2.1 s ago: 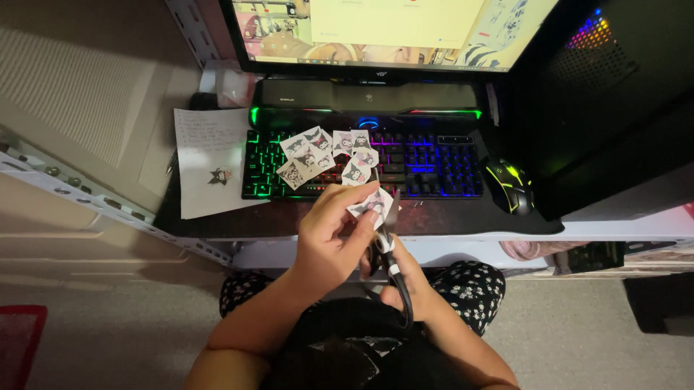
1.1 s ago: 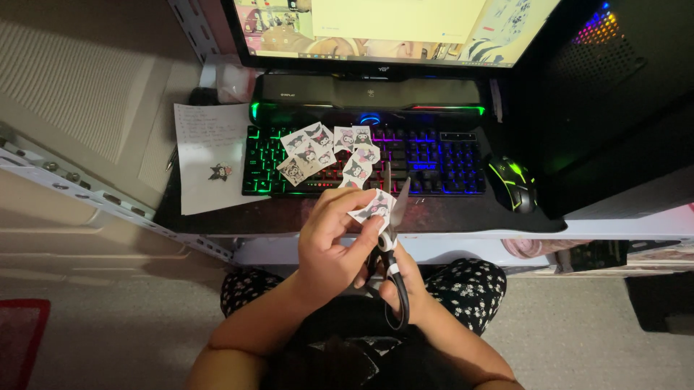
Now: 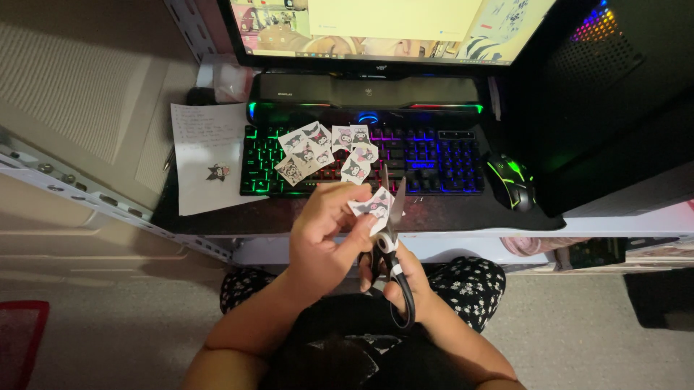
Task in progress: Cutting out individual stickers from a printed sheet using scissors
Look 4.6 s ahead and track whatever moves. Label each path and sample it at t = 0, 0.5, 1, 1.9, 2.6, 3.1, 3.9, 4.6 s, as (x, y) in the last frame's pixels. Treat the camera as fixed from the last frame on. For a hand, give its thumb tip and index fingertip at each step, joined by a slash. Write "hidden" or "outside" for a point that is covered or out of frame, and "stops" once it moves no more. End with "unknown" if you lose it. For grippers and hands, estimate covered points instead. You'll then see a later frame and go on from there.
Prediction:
left hand: (372, 221)/(365, 193) (364, 213)/(361, 192) (368, 217)/(365, 194) (369, 223)/(347, 182) (368, 222)/(347, 182) (369, 222)/(352, 187) (374, 229)/(366, 203) (374, 228)/(375, 205)

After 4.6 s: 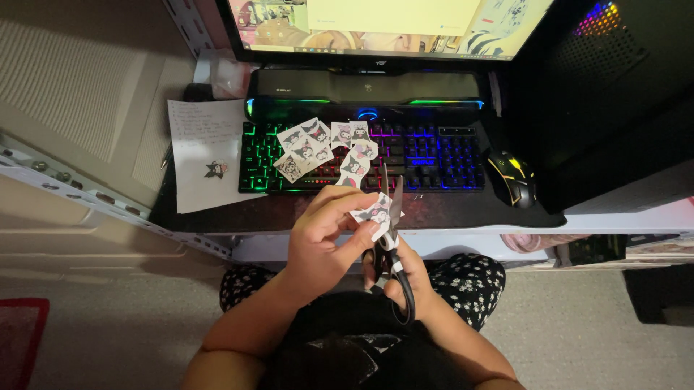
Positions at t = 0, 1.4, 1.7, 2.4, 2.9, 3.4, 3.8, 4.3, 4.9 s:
small white paper piece with one cartoon sticker: (374, 213) (368, 216) (369, 216) (373, 219) (372, 217) (367, 209) (368, 210) (361, 206) (362, 207)
left hand: (374, 225)/(375, 201) (362, 221)/(371, 202) (364, 223)/(373, 203) (374, 229)/(373, 198) (372, 227)/(372, 196) (358, 207)/(357, 185) (366, 217)/(361, 183) (360, 210)/(353, 186) (365, 213)/(362, 190)
right hand: (392, 290)/(369, 237) (390, 291)/(362, 248) (389, 290)/(362, 248) (390, 289)/(362, 242) (387, 285)/(361, 241) (387, 286)/(362, 247) (388, 288)/(366, 244) (388, 298)/(362, 252) (387, 297)/(363, 250)

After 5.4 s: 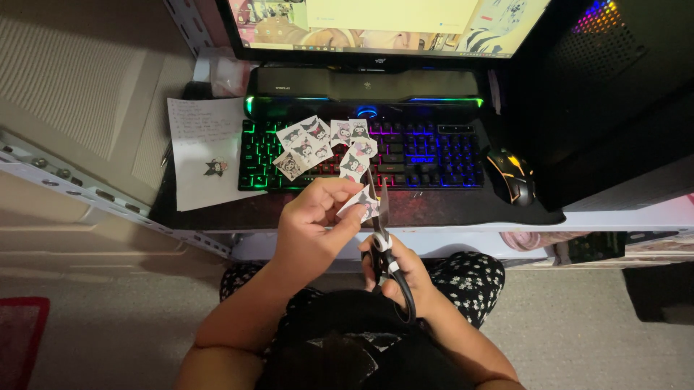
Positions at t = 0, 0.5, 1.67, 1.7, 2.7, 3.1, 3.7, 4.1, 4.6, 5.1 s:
black and white scissors: (382, 241) (382, 242) (388, 240) (388, 240) (388, 239) (388, 239) (387, 240) (386, 239) (385, 219) (387, 203)
small white paper piece with one cartoon sticker: (360, 205) (360, 206) (370, 217) (370, 217) (372, 220) (372, 221) (376, 228) (377, 228) (372, 205) (371, 193)
left hand: (362, 209)/(359, 188) (363, 211)/(362, 190) (374, 223)/(376, 204) (374, 224)/(377, 205) (374, 223)/(371, 212) (376, 223)/(373, 211) (374, 216)/(373, 207) (374, 216)/(373, 208) (370, 192)/(373, 184) (369, 181)/(372, 172)
right hand: (388, 296)/(362, 252) (389, 298)/(361, 252) (395, 293)/(364, 251) (395, 292)/(364, 251) (392, 289)/(361, 246) (392, 287)/(360, 244) (388, 289)/(359, 246) (387, 287)/(361, 246) (384, 260)/(367, 227) (387, 231)/(368, 217)

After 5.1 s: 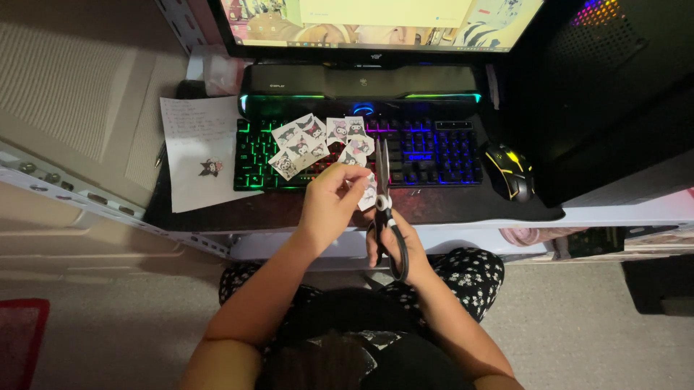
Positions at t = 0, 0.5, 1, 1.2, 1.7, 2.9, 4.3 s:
black and white scissors: (384, 203) (388, 206) (387, 211) (386, 212) (386, 215) (386, 213) (434, 185)
small white paper piece with one cartoon sticker: (368, 192) (367, 196) (366, 196) (365, 196) (362, 198) (362, 195) (377, 215)
left hand: (365, 180)/(368, 171) (366, 187)/(372, 177) (365, 187)/(368, 170) (363, 188)/(367, 171) (365, 188)/(355, 179) (373, 179)/(350, 179) (379, 213)/(366, 228)
right hand: (384, 230)/(365, 217) (391, 243)/(369, 213) (393, 251)/(369, 221) (396, 252)/(371, 222) (394, 254)/(372, 226) (400, 248)/(371, 227) (380, 218)/(407, 181)

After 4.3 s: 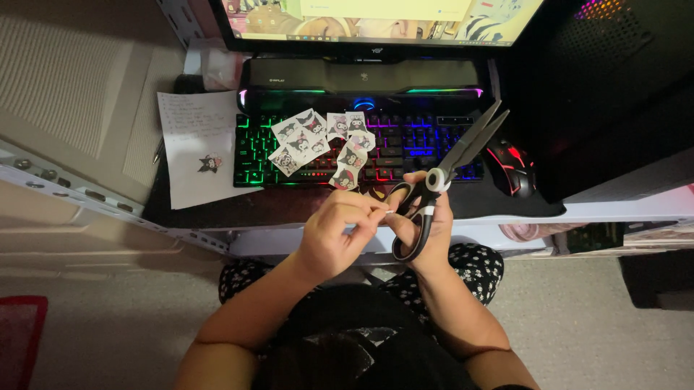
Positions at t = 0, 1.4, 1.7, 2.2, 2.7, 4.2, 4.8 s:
black and white scissors: (437, 180) (431, 172) (442, 176) (373, 218) stops
small white paper piece with one cartoon sticker: (380, 210) (374, 197) (366, 199) (348, 190) (353, 195) (351, 193) (350, 186)
left hand: (382, 208)/(369, 223) (381, 201)/(367, 177) (374, 205)/(370, 208) (350, 190)/(343, 201) (363, 196)/(351, 214) (356, 195)/(347, 207) (356, 185)/(350, 194)
right hand: (382, 213)/(409, 176) (378, 202)/(401, 171) (387, 198)/(415, 169) (370, 263)/(351, 224) (371, 269)/(353, 215) (374, 267)/(353, 213) (373, 272)/(350, 228)

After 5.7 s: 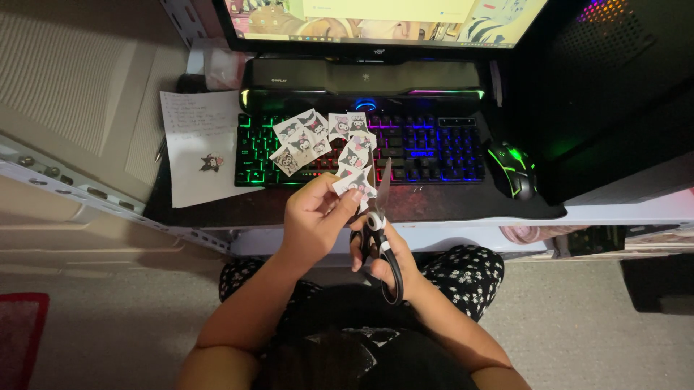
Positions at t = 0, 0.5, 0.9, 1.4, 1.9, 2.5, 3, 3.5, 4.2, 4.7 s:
small white paper piece with one cartoon sticker: (355, 184) (358, 181) (367, 182) (373, 185) (373, 185) (366, 182) stops
left hand: (358, 189)/(352, 204) (356, 181)/(347, 194) (361, 181)/(350, 191) (363, 181)/(353, 189) (366, 180)/(355, 192) (356, 183)/(350, 193) (355, 187)/(349, 194) (361, 192)/(351, 199) (362, 190)/(348, 202) (360, 193)/(343, 180)
right hand: (373, 269)/(352, 226) (372, 274)/(349, 233) (375, 279)/(350, 235) (375, 286)/(349, 240) (378, 283)/(349, 240) (382, 275)/(350, 236) (383, 271)/(351, 236) stops

